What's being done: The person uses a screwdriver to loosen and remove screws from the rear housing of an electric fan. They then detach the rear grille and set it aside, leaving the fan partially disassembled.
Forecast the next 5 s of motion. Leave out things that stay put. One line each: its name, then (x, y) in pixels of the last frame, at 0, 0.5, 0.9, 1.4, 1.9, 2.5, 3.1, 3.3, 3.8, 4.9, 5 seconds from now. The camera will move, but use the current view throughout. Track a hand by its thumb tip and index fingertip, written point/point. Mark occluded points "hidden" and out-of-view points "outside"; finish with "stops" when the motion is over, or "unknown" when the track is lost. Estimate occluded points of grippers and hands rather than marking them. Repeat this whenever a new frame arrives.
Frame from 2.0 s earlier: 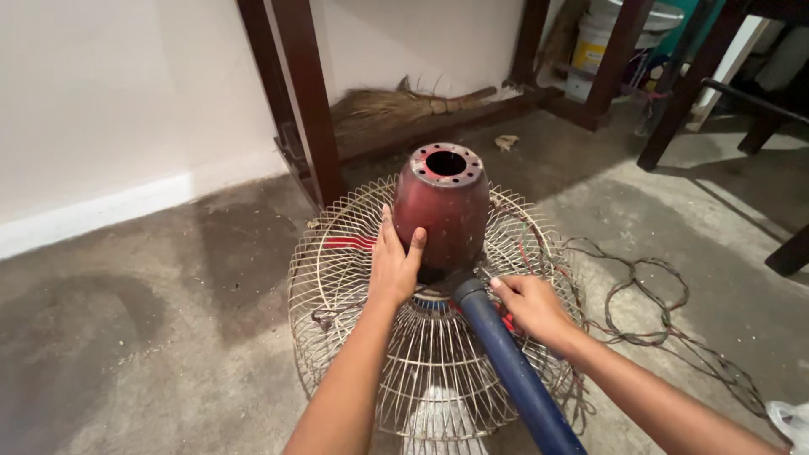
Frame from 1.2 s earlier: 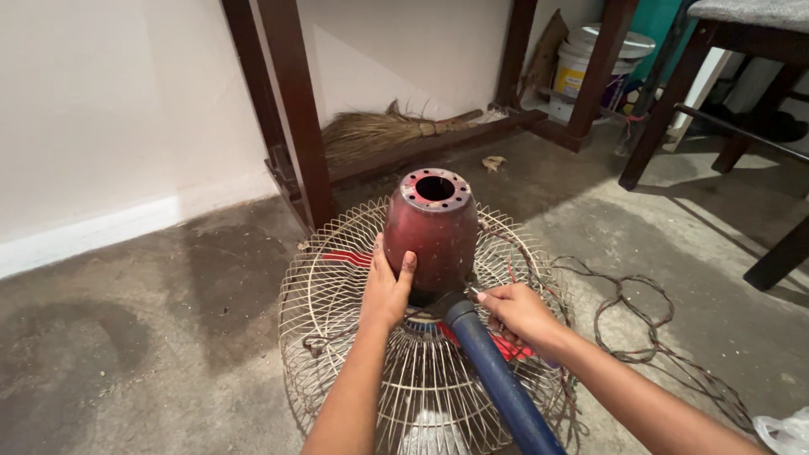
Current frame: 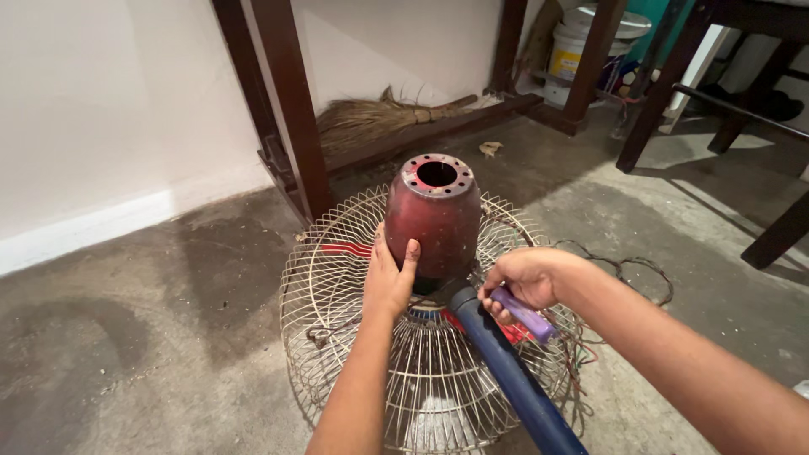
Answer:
purple-handled screwdriver: (512, 306) (518, 304) (522, 302) (512, 307) (515, 301) (515, 302) (517, 310) (518, 308) (521, 303) (516, 286) (507, 291)
right hand: (480, 288)/(481, 298) (499, 278)/(504, 270) (495, 288)/(480, 286) (506, 279)/(494, 290) (513, 311)/(507, 292) (515, 308)/(507, 293) (512, 292)/(508, 313) (508, 301)/(517, 317) (511, 287)/(507, 306) (518, 297)/(518, 283) (521, 313)/(514, 286)

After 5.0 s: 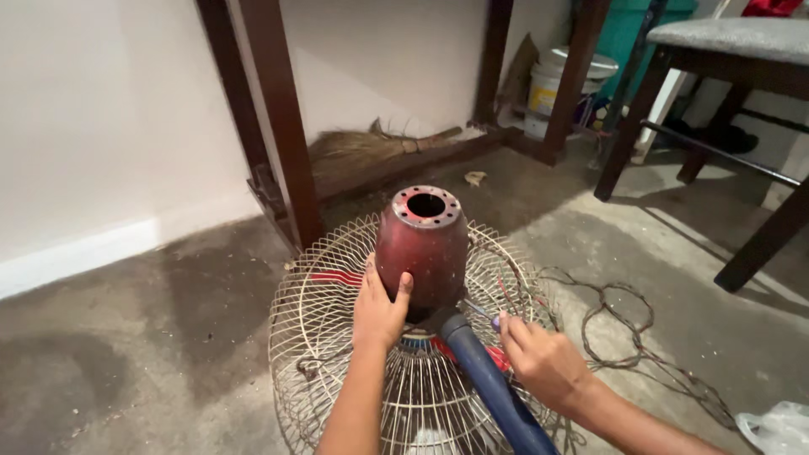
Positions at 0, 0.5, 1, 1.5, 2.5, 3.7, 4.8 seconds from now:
purple-handled screwdriver: (498, 324) (501, 336) (503, 315) (506, 329) (504, 330) (503, 319) (474, 311)
right hand: (512, 345)/(504, 318) (492, 328)/(494, 332) (513, 330)/(520, 320) (506, 340)/(512, 320) (502, 334)/(508, 341) (508, 336)/(517, 316) (477, 320)/(481, 330)

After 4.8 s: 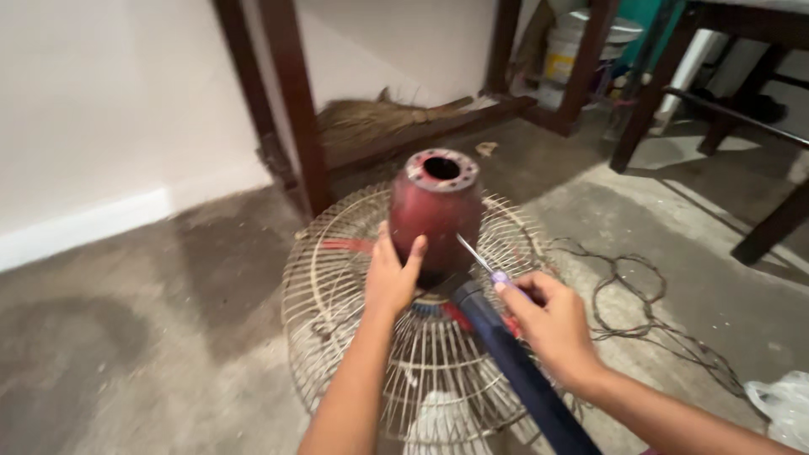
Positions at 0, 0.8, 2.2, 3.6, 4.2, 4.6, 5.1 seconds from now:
purple-handled screwdriver: (501, 278) (263, 408) stops
black-handled screwdriver: hidden hidden outside (493, 187) (499, 297) (499, 302) (499, 304)
left hand: (421, 240)/(381, 222) (176, 364)/(153, 313) outside (414, 238)/(442, 150) (433, 258)/(442, 174) stops
right hand: (501, 288)/(504, 299) (310, 355)/(296, 324) outside (514, 197)/(510, 196) (491, 300)/(500, 313) (490, 293)/(502, 315) (490, 289)/(508, 313)

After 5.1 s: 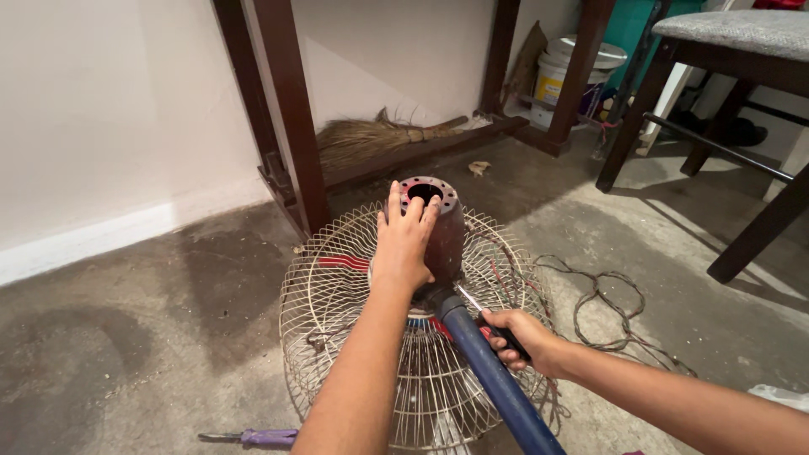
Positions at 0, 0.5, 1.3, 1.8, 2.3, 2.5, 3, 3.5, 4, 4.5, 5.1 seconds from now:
black-handled screwdriver: (494, 325) (499, 313) (494, 300) (493, 311) (491, 301) (504, 302) (493, 285) (497, 293) stops
right hand: (484, 309)/(503, 334) (494, 302)/(481, 318) (496, 302)/(488, 288) (485, 300)/(480, 312) (486, 297)/(509, 303) (494, 287)/(494, 314) (488, 286)/(505, 283) (499, 299)/(497, 285) (490, 292)/(499, 306) (494, 303)/(498, 290) (497, 308)/(498, 289)

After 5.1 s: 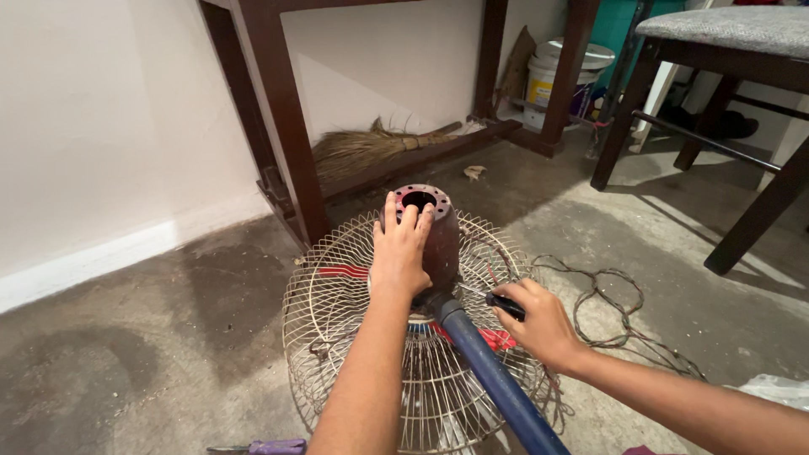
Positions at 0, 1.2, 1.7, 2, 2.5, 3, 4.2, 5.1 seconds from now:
right hand: (497, 310)/(497, 291) (485, 312)/(490, 323) (485, 308)/(497, 303) (486, 302)/(499, 313) (486, 299)/(504, 293) (491, 308)/(489, 288) stops

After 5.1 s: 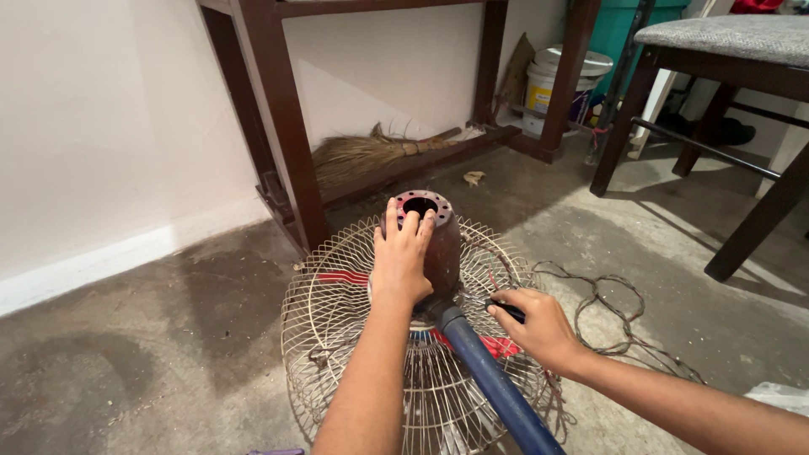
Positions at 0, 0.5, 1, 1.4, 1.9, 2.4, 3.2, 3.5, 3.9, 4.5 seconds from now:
black-handled screwdriver: (498, 306) (498, 306) (500, 326) (494, 326) (493, 303) (469, 255) (192, 228) (200, 332) (208, 435) outside
left hand: (422, 282)/(429, 210) (422, 282)/(430, 210) (420, 278)/(429, 210) (420, 280)/(429, 211) (421, 282)/(427, 210) (366, 307)/(376, 218) (222, 324)/(230, 274) (138, 442)/(135, 397) outside outside
right hand: (493, 309)/(495, 297) (493, 308)/(495, 297) (481, 311)/(494, 331) (480, 311)/(490, 320) (488, 312)/(504, 299) (473, 265)/(486, 247) (210, 237)/(213, 228) (168, 357)/(169, 354) (218, 439)/(210, 433) (215, 431)/(220, 417)

